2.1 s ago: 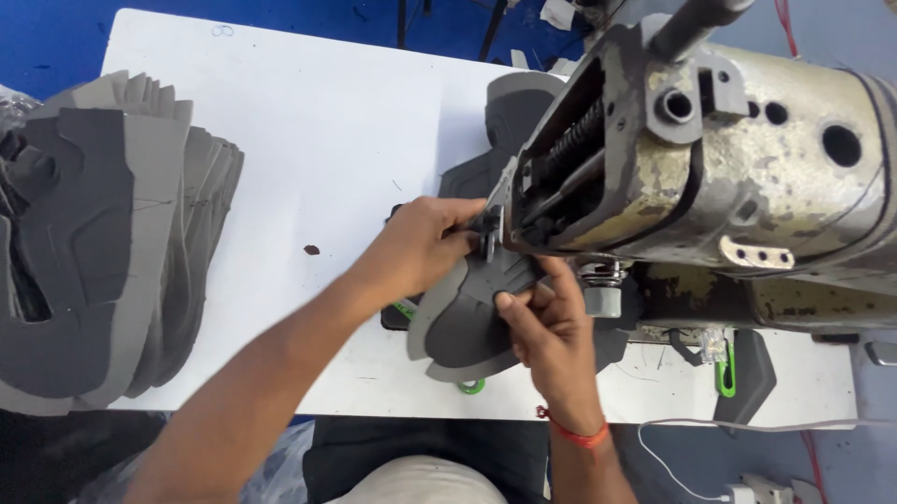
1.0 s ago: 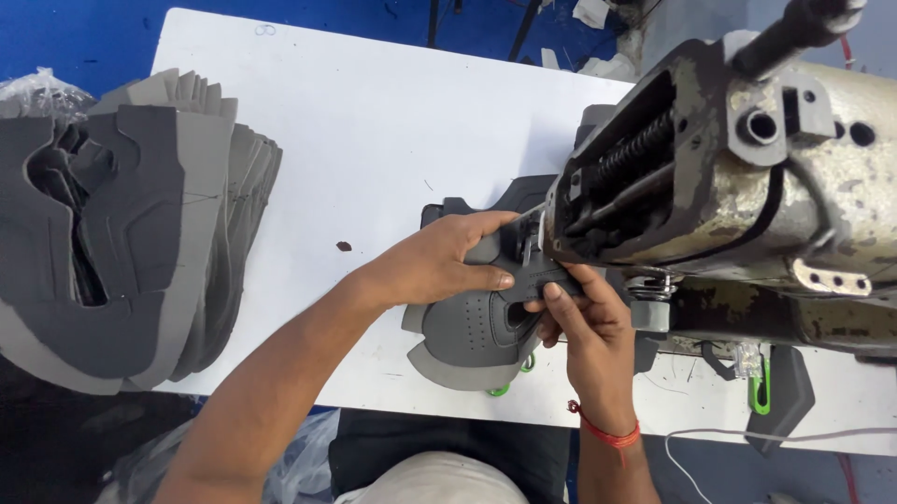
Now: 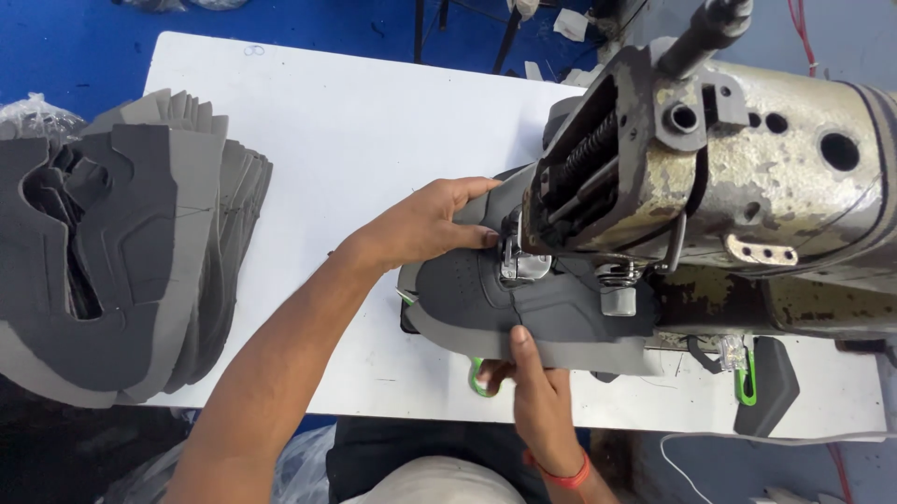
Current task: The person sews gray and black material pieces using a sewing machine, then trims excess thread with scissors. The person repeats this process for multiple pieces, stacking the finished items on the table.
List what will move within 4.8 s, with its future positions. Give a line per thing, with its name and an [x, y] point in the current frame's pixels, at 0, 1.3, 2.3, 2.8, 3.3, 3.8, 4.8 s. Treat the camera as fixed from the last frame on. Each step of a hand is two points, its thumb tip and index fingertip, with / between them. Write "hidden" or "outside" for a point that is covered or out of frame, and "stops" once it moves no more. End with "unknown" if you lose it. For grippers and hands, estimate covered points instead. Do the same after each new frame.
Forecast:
green-handled scissors: [481, 374] [481, 374] [456, 364] [384, 431] [384, 395] [473, 349] [476, 345]
gray and black shoe upper: [512, 297] [491, 252] [475, 277] [475, 277] [475, 277] [475, 277] [454, 230]
gray and black shoe upper: [561, 118] [561, 118] [314, 154] [324, 195] [345, 290] [390, 119] [422, 140]
left hand: [500, 247]/[518, 197] [487, 260]/[464, 226] [273, 230]/[232, 156] [283, 306]/[232, 232] [322, 318]/[292, 262] [338, 221]/[325, 188] [483, 246]/[489, 257]
right hand: [524, 327]/[490, 334] [612, 274]/[587, 257] [468, 407]/[488, 397] [494, 483]/[403, 471] [429, 466]/[405, 459] [489, 386]/[508, 370] [547, 284]/[565, 248]

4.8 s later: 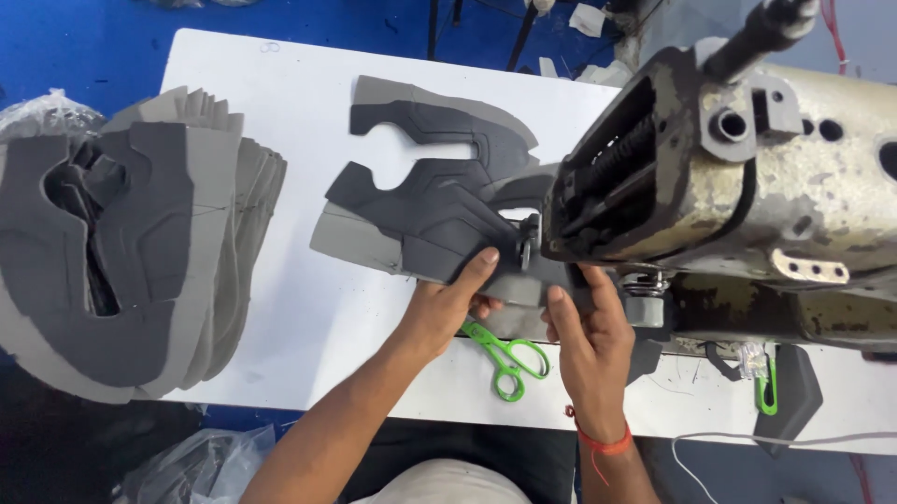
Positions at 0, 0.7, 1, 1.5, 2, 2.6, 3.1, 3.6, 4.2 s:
gray and black shoe upper: [462, 238] [480, 197] [480, 223] stops
gray and black shoe upper: [112, 263] [112, 263] [112, 263] [117, 246] [87, 272] [457, 364] [540, 389] [541, 401] [529, 398]
small black overlay patch: hidden hidden hidden [626, 267] [525, 346] [542, 383] [626, 380] [529, 399] [516, 401]
left hand: [491, 254]/[497, 265] [479, 253]/[481, 272] [425, 350]/[426, 327] [100, 276]/[24, 308] [83, 293]/outside [371, 438]/[380, 403] [496, 411]/[505, 383] [499, 434]/[506, 403] [496, 444]/[497, 426]
right hand: [555, 293]/[574, 256] [575, 290]/[576, 283] [572, 265]/[592, 258] [626, 287]/[623, 283] [543, 400]/[535, 382] [492, 437]/[486, 438] [618, 455]/[631, 430] [519, 462]/[523, 434] [529, 455]/[540, 435]

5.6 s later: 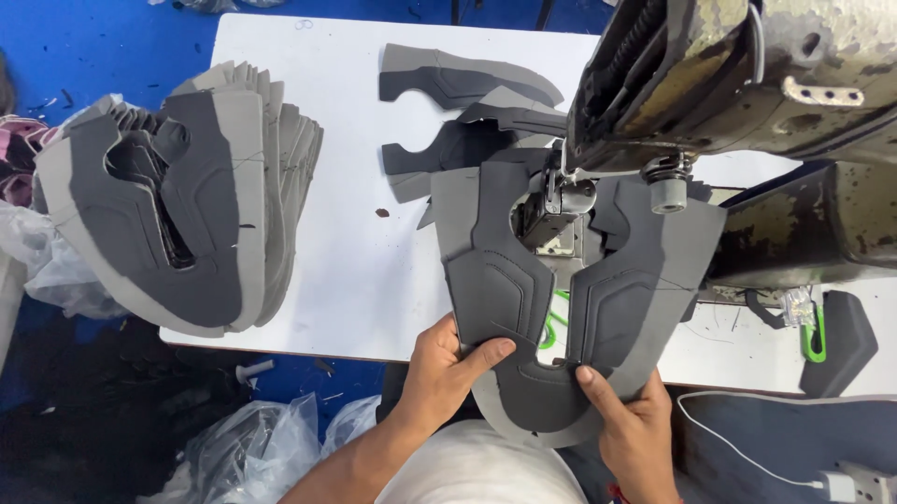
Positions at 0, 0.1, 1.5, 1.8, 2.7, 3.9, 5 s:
gray and black shoe upper: [558, 315] [557, 316] [539, 313] [536, 317] [544, 326] [550, 299] [572, 242]
small black overlay patch: [495, 297] [495, 298] [497, 298] [511, 309] [533, 325] [550, 306] [570, 226]
left hand: [506, 344]/[505, 320] [508, 342]/[506, 322] [511, 345]/[509, 317] [516, 355]/[514, 326] [517, 355]/[517, 336] [526, 265]/[510, 281] [537, 246]/[523, 202]
right hand: [587, 372]/[597, 346] [585, 371]/[596, 346] [616, 360]/[657, 333] [549, 370]/[561, 325] [558, 383]/[577, 347] [555, 368]/[607, 305] [591, 275]/[627, 215]

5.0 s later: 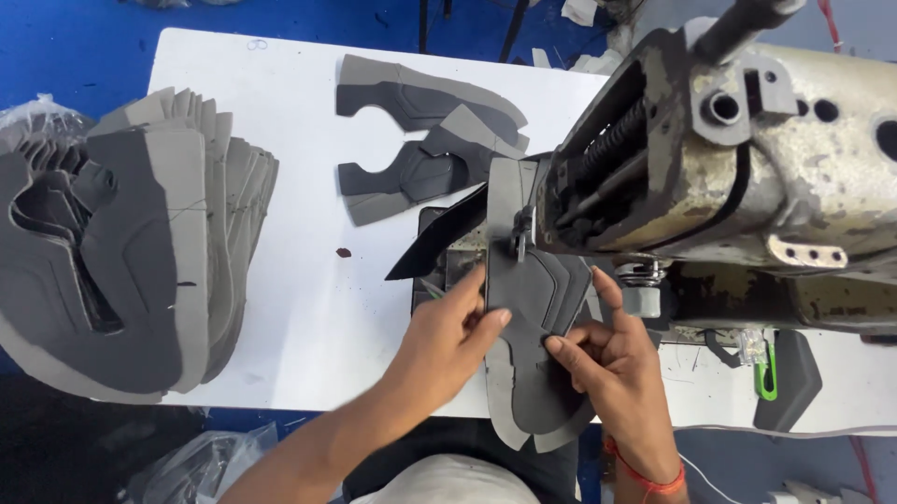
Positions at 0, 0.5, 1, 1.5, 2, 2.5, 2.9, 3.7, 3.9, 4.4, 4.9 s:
gray and black shoe upper: [540, 308] [536, 291] [528, 289] [482, 318] [480, 315] [475, 317] [474, 318] [468, 289] [479, 292] [533, 303] [517, 288]
small black overlay patch: [538, 291] [533, 274] [536, 268] [529, 284] [513, 278] [513, 280] [504, 279] [487, 230] [491, 220] [489, 221] [502, 212]
left hand: [505, 316]/[491, 265] [498, 292]/[488, 248] [497, 261]/[498, 214] [501, 232]/[520, 228] [500, 293]/[516, 234] [497, 293]/[514, 225] [494, 298]/[521, 232] [492, 269]/[516, 185] [489, 262]/[517, 181] [492, 263]/[514, 186] [485, 259]/[496, 207]
right hand: [557, 342]/[594, 278] [553, 311]/[596, 249] [547, 295]/[556, 265] [517, 300]/[546, 257] [548, 306]/[565, 270] [542, 324]/[557, 299] [540, 307]/[535, 287] [536, 286]/[538, 262] [472, 435]/[466, 422] [527, 342]/[505, 352] [590, 318]/[590, 348]

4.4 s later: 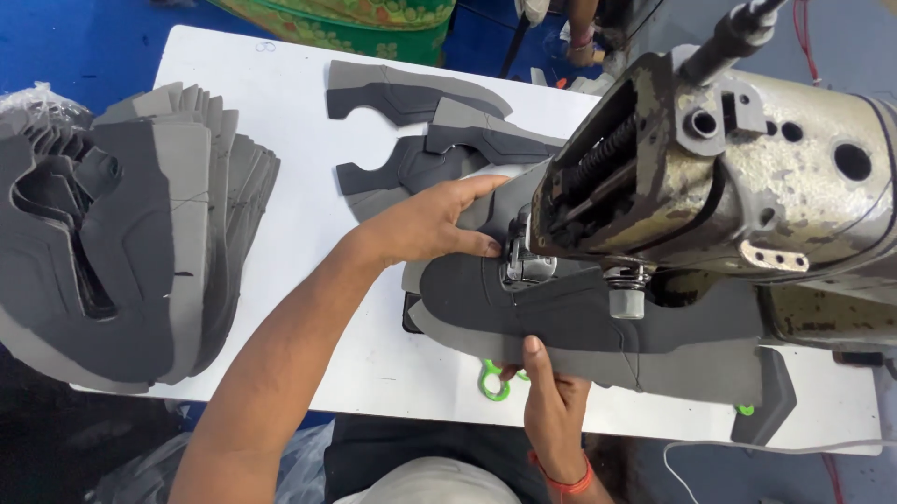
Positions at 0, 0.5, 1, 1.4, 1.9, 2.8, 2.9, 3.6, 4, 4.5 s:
green-handled scissors: [495, 377] [495, 377] [495, 377] [495, 377] [495, 377] [454, 398] [426, 400] [435, 340] [469, 359] [492, 356]
gray and black shoe upper: [488, 136] [488, 136] [488, 136] [488, 136] [415, 177] [327, 163] [333, 160] [400, 330] [343, 174] [416, 115]
gray and black shoe upper: [540, 301] [523, 286] [521, 277] [508, 255] [504, 271] stops
small black overlay patch: [507, 216] [517, 210] [488, 207] [474, 202] [473, 272] stops
left hand: [503, 260]/[525, 187] [496, 256]/[507, 207] [504, 275]/[501, 230] [502, 266]/[481, 217] [408, 192]/[414, 174] [298, 252]/[253, 186] [302, 265]/[252, 197] [387, 337]/[385, 290] [318, 245]/[291, 195] [475, 383]/[483, 369]
right hand: [533, 340]/[509, 349] [592, 321]/[591, 349] [542, 332]/[566, 299] [567, 303]/[592, 338] [515, 381]/[521, 357] [547, 471]/[446, 466] [533, 453]/[418, 478] [407, 415]/[453, 379] [469, 413]/[493, 391] [528, 377]/[544, 369]

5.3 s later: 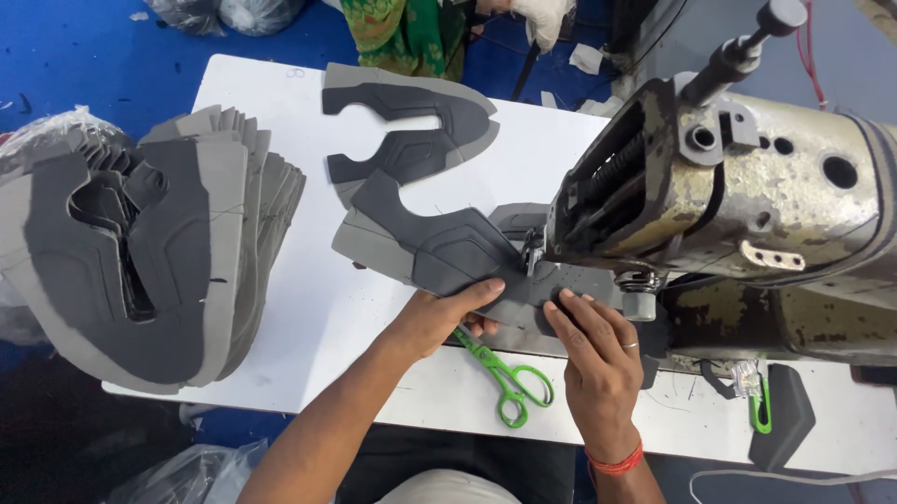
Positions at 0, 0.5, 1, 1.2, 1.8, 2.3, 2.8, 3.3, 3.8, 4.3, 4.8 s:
gray and black shoe upper: [476, 259] [466, 230] [475, 243] [477, 251] stops
small black overlay patch: [460, 255] [463, 230] [475, 251] [475, 260] stops
left hand: [496, 284]/[499, 289] [504, 253]/[508, 260] [493, 304]/[483, 295] [451, 360]/[448, 353] [435, 410]/[426, 409] [436, 399]/[429, 394] [440, 400]/[433, 394] [440, 401]/[431, 395] [441, 405]/[426, 411] [446, 398]/[422, 418] [502, 424]/[468, 440]
right hand: [570, 327]/[550, 303] [581, 303]/[560, 268] [528, 387]/[531, 370] [522, 396]/[523, 385] [516, 397]/[519, 383] [521, 401]/[526, 388] [530, 402]/[535, 390] [530, 407]/[536, 393] [527, 409]/[532, 395] [532, 410]/[539, 399] [531, 411]/[538, 401]

